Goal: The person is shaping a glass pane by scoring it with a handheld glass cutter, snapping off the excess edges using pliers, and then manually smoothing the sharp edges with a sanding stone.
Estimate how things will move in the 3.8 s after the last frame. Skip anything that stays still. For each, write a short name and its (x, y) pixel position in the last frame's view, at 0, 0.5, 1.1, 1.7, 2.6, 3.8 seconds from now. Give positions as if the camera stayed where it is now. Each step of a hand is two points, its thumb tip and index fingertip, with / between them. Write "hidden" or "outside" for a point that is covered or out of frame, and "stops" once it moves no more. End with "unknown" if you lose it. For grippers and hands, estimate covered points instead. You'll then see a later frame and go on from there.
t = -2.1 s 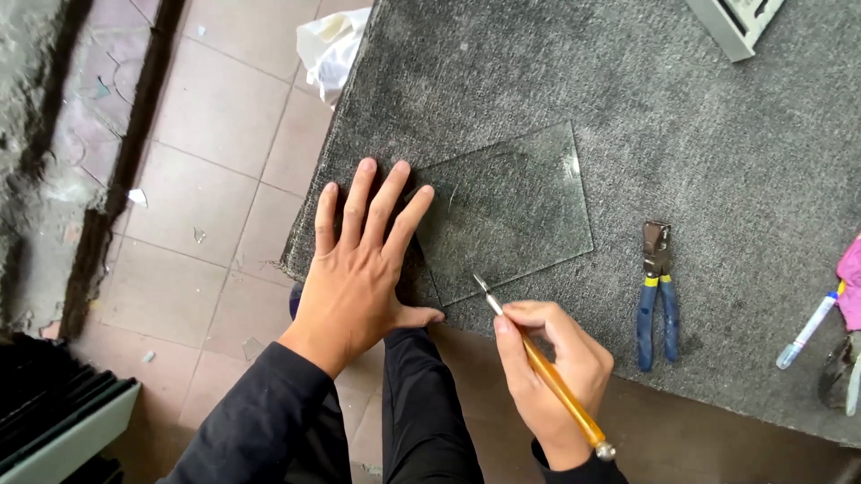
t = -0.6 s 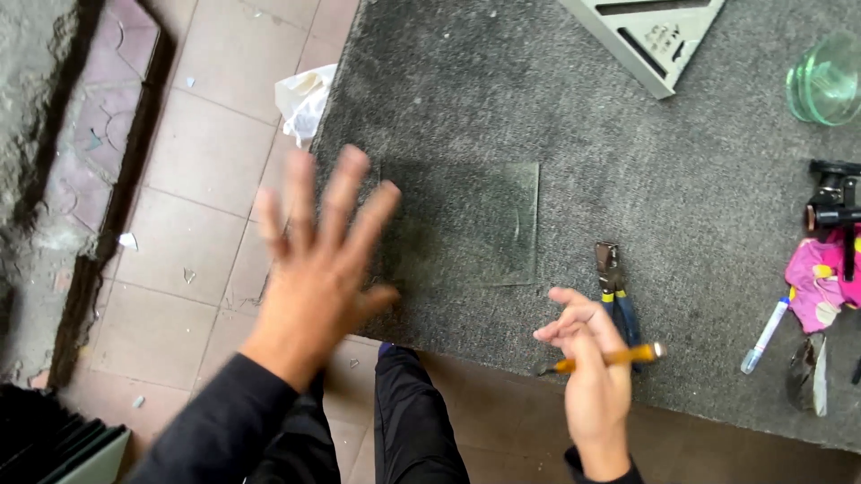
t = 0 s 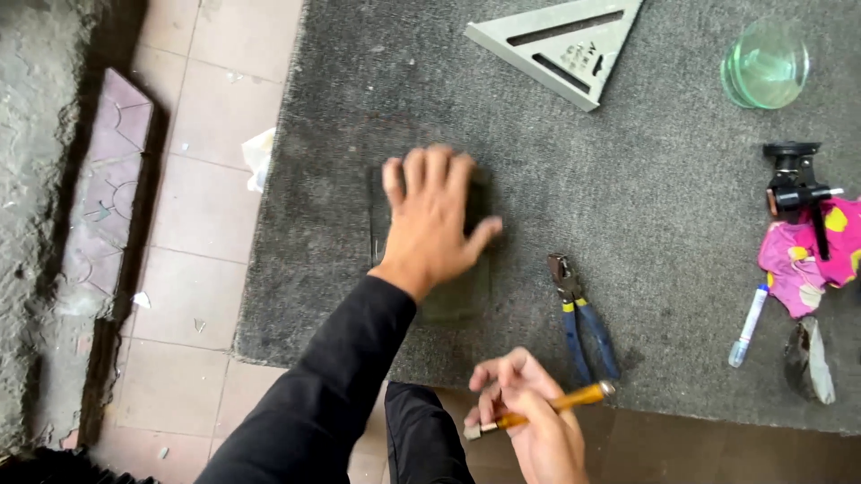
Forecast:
clear glass pane: (430, 242) (439, 292) (397, 328) (405, 317) (407, 315) (408, 304)
amber-handled glass cutter: (541, 410) (601, 434) (577, 425) (574, 429) (520, 416) (469, 443)
left hand: (493, 225)/(462, 175) (461, 360)/(427, 259) (369, 419)/(375, 302) (388, 405)/(375, 303) (383, 401)/(376, 301) (366, 414)/(342, 288)
right hand: (502, 386)/(504, 391) (605, 398)/(565, 412) (540, 394)/(531, 395) (513, 391)/(528, 396) (466, 370)/(471, 373) (418, 403)/(421, 410)

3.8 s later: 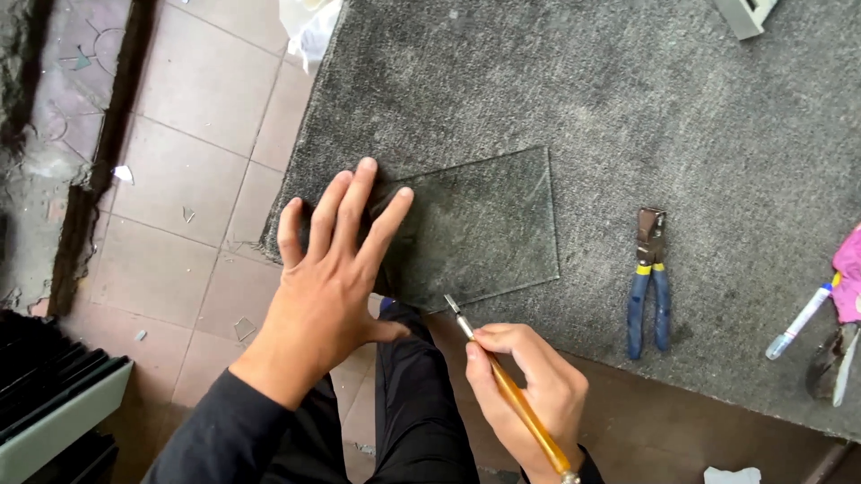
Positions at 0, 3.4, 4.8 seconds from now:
amber-handled glass cutter: (511, 390) outside outside
blue-handled pliers: (650, 277) (539, 321) outside
right hand: (478, 343)/(479, 350) (504, 357)/(492, 293) outside

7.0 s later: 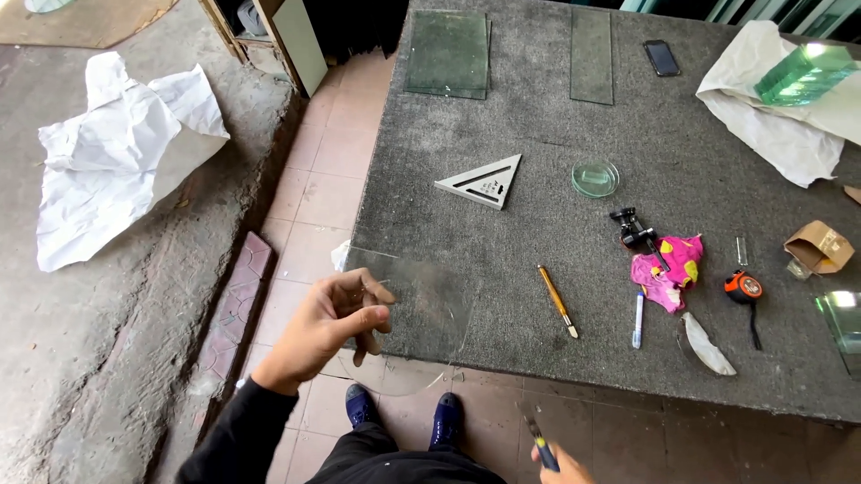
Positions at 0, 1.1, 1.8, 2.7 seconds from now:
clear glass pane: (410, 320) (400, 352) (457, 331) (459, 357)
blue-handled pliers: (541, 441) (485, 447) (486, 433) (468, 450)
left hand: (389, 310)/(386, 307) (415, 335)/(414, 339) (417, 305)/(421, 312) (425, 327)/(428, 331)
right hand: (551, 468)/(537, 462) (511, 478)/(500, 463) (490, 462)/(488, 464) outside/(478, 480)

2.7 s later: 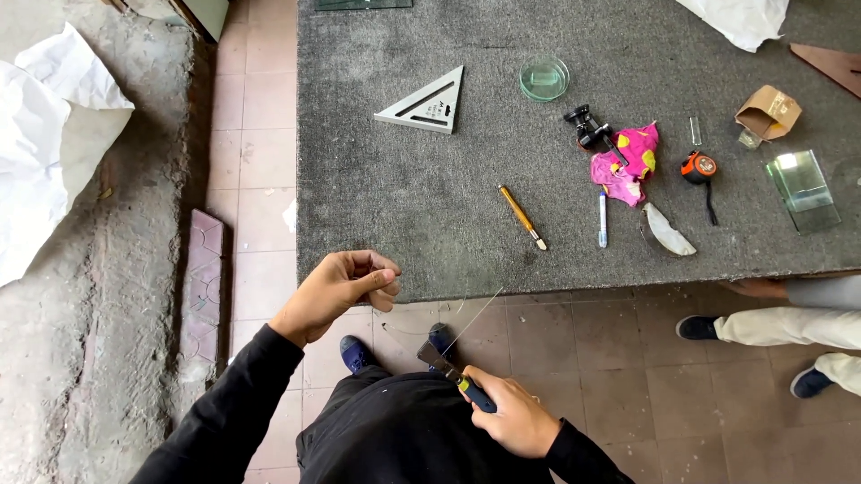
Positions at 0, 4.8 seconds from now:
clear glass pane: (433, 296) (433, 213)
blue-handled pliers: (459, 379) (628, 61)
pink and yellow cloth: (624, 163) (641, 156)
left hand: (392, 274)/(396, 278) (480, 206)/(449, 198)
right hand: (478, 411)/(473, 403) (669, 147)/(666, 143)

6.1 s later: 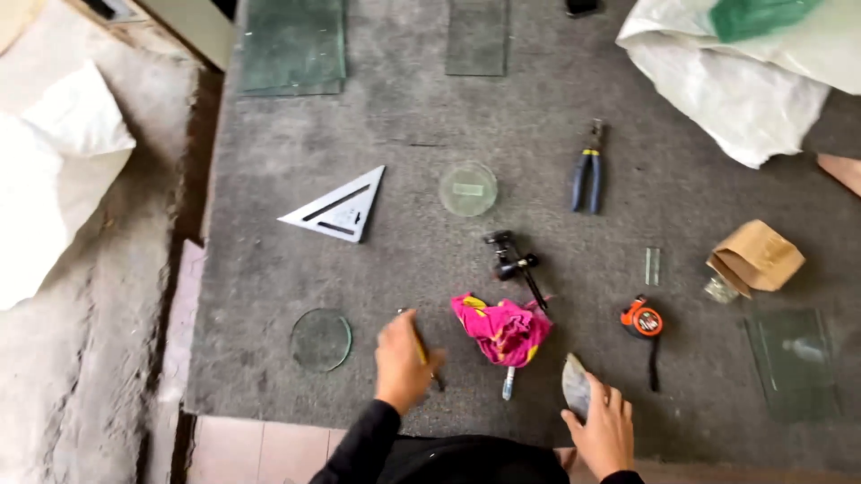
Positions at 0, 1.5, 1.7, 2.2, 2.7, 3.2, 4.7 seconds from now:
clear glass pane: (321, 340) (292, 324) (276, 328) (285, 346) (197, 433) (221, 428) (253, 436)
gray half-round sanding stone: (577, 387) (585, 381) (585, 378) (549, 370) (162, 483) (205, 434) (294, 426)
left hand: (436, 355)/(410, 314) (318, 330)/(290, 305) (276, 318)/(263, 310) (273, 345)/(273, 332) (236, 423)/(232, 425) (237, 428)/(246, 404) (261, 437)/(259, 414)
right hand: (565, 412)/(588, 376) (574, 404)/(594, 365) (575, 404)/(597, 359) (576, 374)/(560, 342) outside/(225, 404) (225, 447)/(247, 378) (310, 436)/(330, 368)

